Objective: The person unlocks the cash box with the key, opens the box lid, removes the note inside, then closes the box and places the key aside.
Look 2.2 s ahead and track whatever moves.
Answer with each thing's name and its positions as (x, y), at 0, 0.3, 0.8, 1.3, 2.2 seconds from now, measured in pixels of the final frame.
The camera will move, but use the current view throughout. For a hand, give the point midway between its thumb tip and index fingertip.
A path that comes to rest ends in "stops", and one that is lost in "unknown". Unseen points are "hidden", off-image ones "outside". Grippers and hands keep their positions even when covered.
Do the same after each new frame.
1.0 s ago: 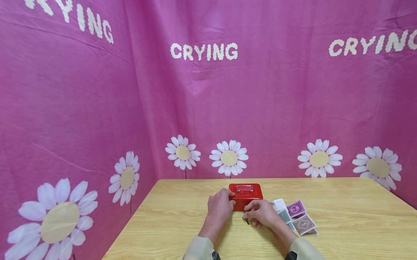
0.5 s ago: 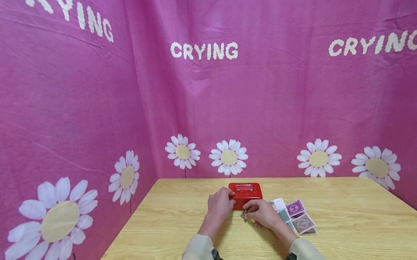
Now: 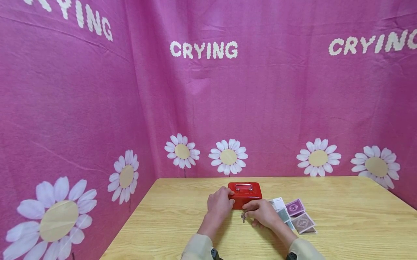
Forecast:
right hand: (245, 208) (243, 210) (245, 211) (250, 215) (251, 215)

